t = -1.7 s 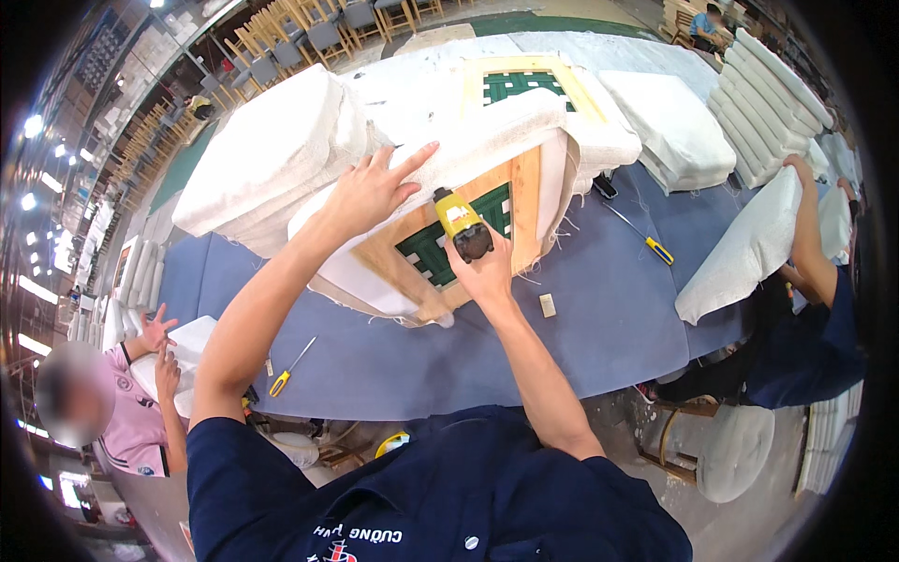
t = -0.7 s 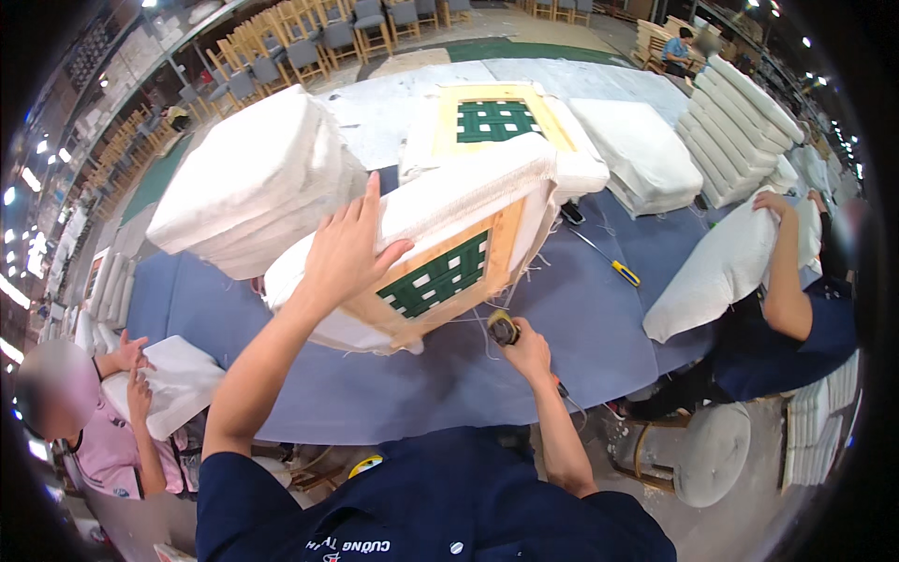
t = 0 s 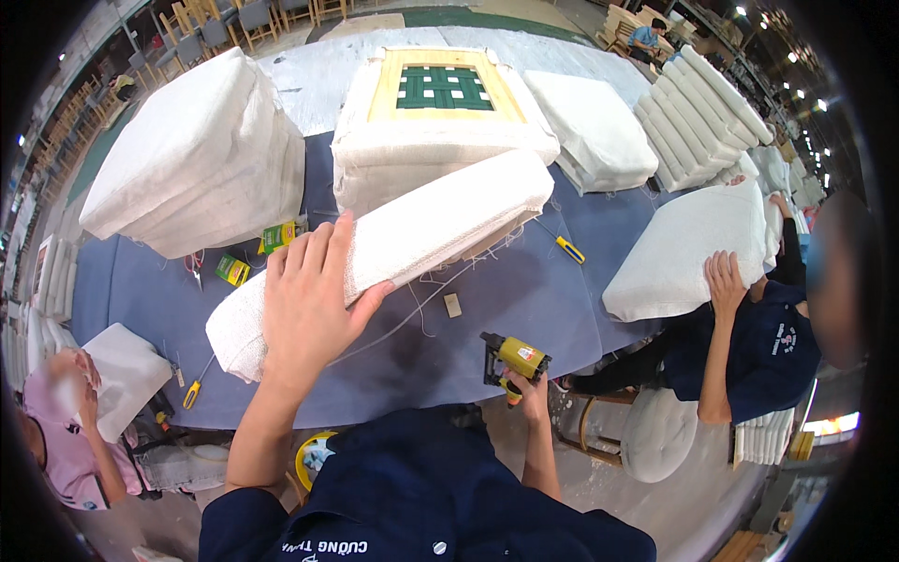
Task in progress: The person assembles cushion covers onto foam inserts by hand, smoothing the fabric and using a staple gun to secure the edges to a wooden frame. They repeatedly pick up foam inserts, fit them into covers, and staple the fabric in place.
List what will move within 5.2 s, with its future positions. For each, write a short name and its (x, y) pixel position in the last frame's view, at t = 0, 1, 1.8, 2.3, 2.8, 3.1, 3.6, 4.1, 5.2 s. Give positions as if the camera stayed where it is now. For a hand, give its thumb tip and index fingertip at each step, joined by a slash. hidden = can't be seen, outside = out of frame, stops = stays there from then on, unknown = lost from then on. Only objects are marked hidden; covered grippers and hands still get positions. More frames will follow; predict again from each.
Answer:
white fabric-covered seat cushion with wooden frame: (391, 253) (377, 256) (367, 242) (385, 261) (394, 237) (366, 252) (331, 258) (330, 254) (325, 244)
yellow and black pneumatic staple gun: (515, 360) (516, 348) (516, 348) (520, 340) (521, 336) (519, 335) (386, 300) (349, 318) (351, 283)
left hand: (384, 286)/(347, 215) (364, 245)/(334, 188) (285, 299)/(255, 218) (279, 351)/(246, 292) (297, 319)/(275, 264) (298, 328)/(265, 265) (271, 210)/(289, 182) (275, 221)/(283, 185) (291, 267)/(295, 198)
right hand: (510, 371)/(512, 361) (596, 313)/(564, 300) (540, 289)/(550, 251) (422, 266)/(450, 203) (508, 352)/(528, 332) (506, 354)/(530, 330) (373, 332)/(379, 304) (340, 331)/(340, 301) (336, 315)/(343, 278)

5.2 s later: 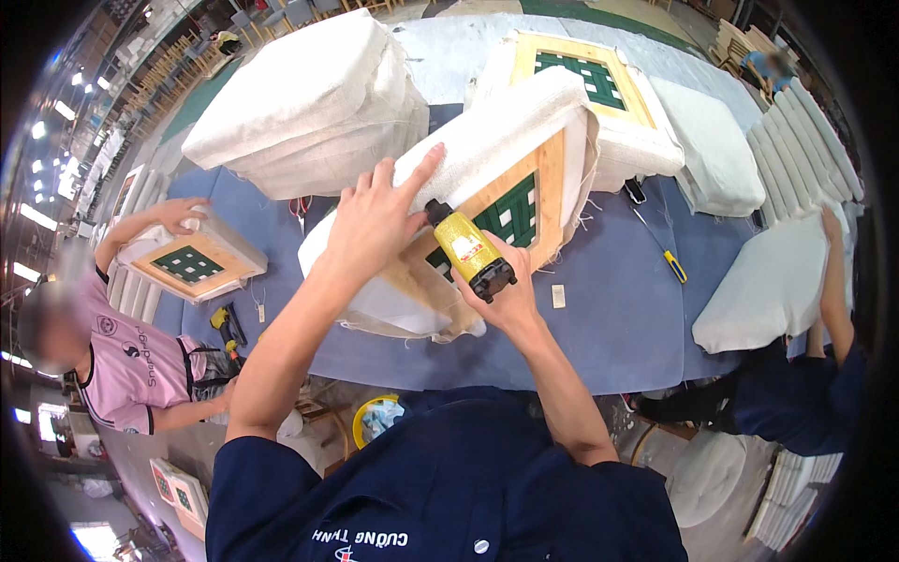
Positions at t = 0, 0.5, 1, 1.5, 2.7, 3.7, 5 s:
white fabric-covered seat cushion with wooden frame: (461, 204) (464, 210) (465, 215) (460, 217) (466, 217) (458, 217) (484, 242)
yellow and black pneumatic staple gun: (469, 250) (472, 262) (469, 266) (464, 276) (456, 283) (431, 296) (588, 327)
left hand: (420, 220)/(438, 153) (392, 191)/(399, 156) (408, 237)/(432, 174) (381, 214)/(394, 165) (384, 245)/(386, 179) (369, 269)/(377, 201) (415, 333)/(375, 241)
right hand: (457, 276)/(472, 240) (452, 282)/(461, 260) (455, 295)/(467, 259) (446, 302)/(454, 274) (439, 306)/(446, 281) (417, 329)/(423, 298) (578, 341)/(593, 322)

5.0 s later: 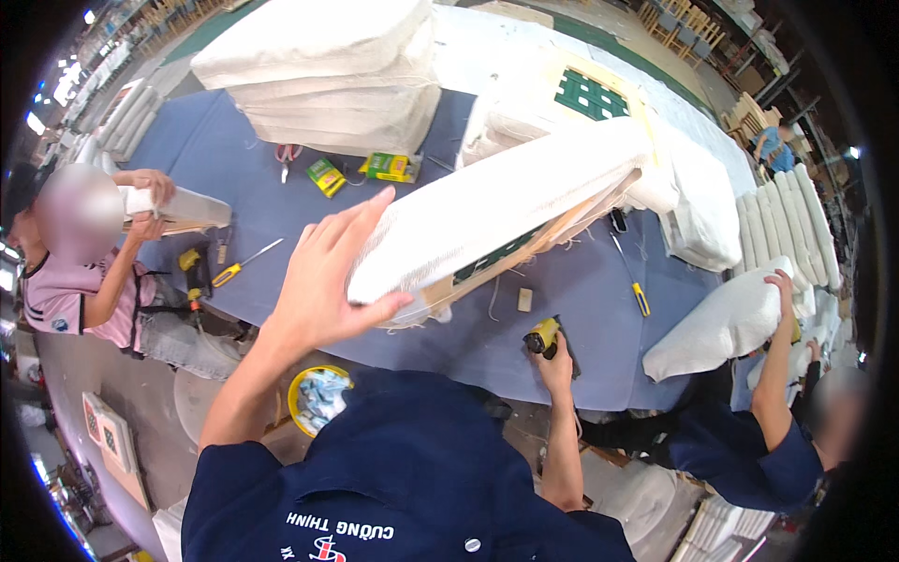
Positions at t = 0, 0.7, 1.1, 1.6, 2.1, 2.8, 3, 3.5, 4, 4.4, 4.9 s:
white fabric-covered seat cushion with wooden frame: (494, 222) (543, 264) (534, 256) (527, 302) (494, 298) (459, 295) (455, 295) stops
yellow and black pneumatic staple gun: (545, 337) (585, 355) stops
left hand: (400, 298)/(386, 193) (444, 364)/(394, 284) (452, 380)/(399, 289) (435, 267)/(436, 275) (367, 275)/(364, 276) (384, 240)/(357, 239) (374, 242)/(358, 246) (358, 242)/(355, 250) stops
right hand: (536, 348)/(553, 332) (462, 359)/(457, 293) (649, 206)/(669, 188) (575, 321)/(633, 292) (560, 322)/(596, 283) (597, 336)/(615, 316) (700, 295)/(711, 295) (450, 291)/(463, 267) (679, 305)/(700, 308) (467, 263)/(494, 245) (636, 380)/(659, 377)

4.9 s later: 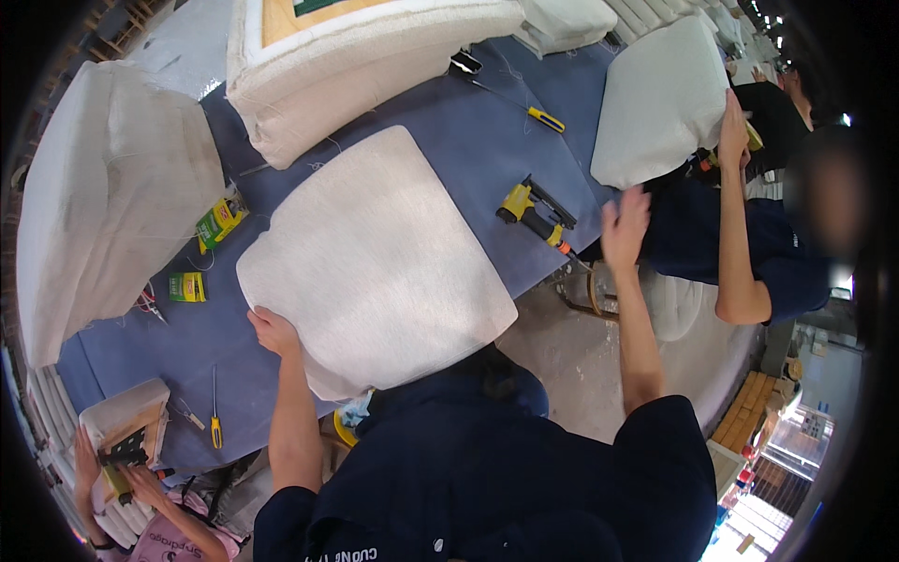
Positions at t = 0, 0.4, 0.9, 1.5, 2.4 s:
white fabric-covered seat cushion with wooden frame: (374, 270) (369, 274) (363, 271) (314, 316) (279, 372)
left hand: (256, 306)/(261, 311) (255, 306)/(253, 307) (281, 348)/(286, 343) outside/(309, 498) (270, 340)/(227, 293)
right hand: (604, 213)/(625, 193) (427, 264)/(445, 225) (435, 255)/(451, 216) (402, 213)/(389, 224) (485, 296)/(467, 310)

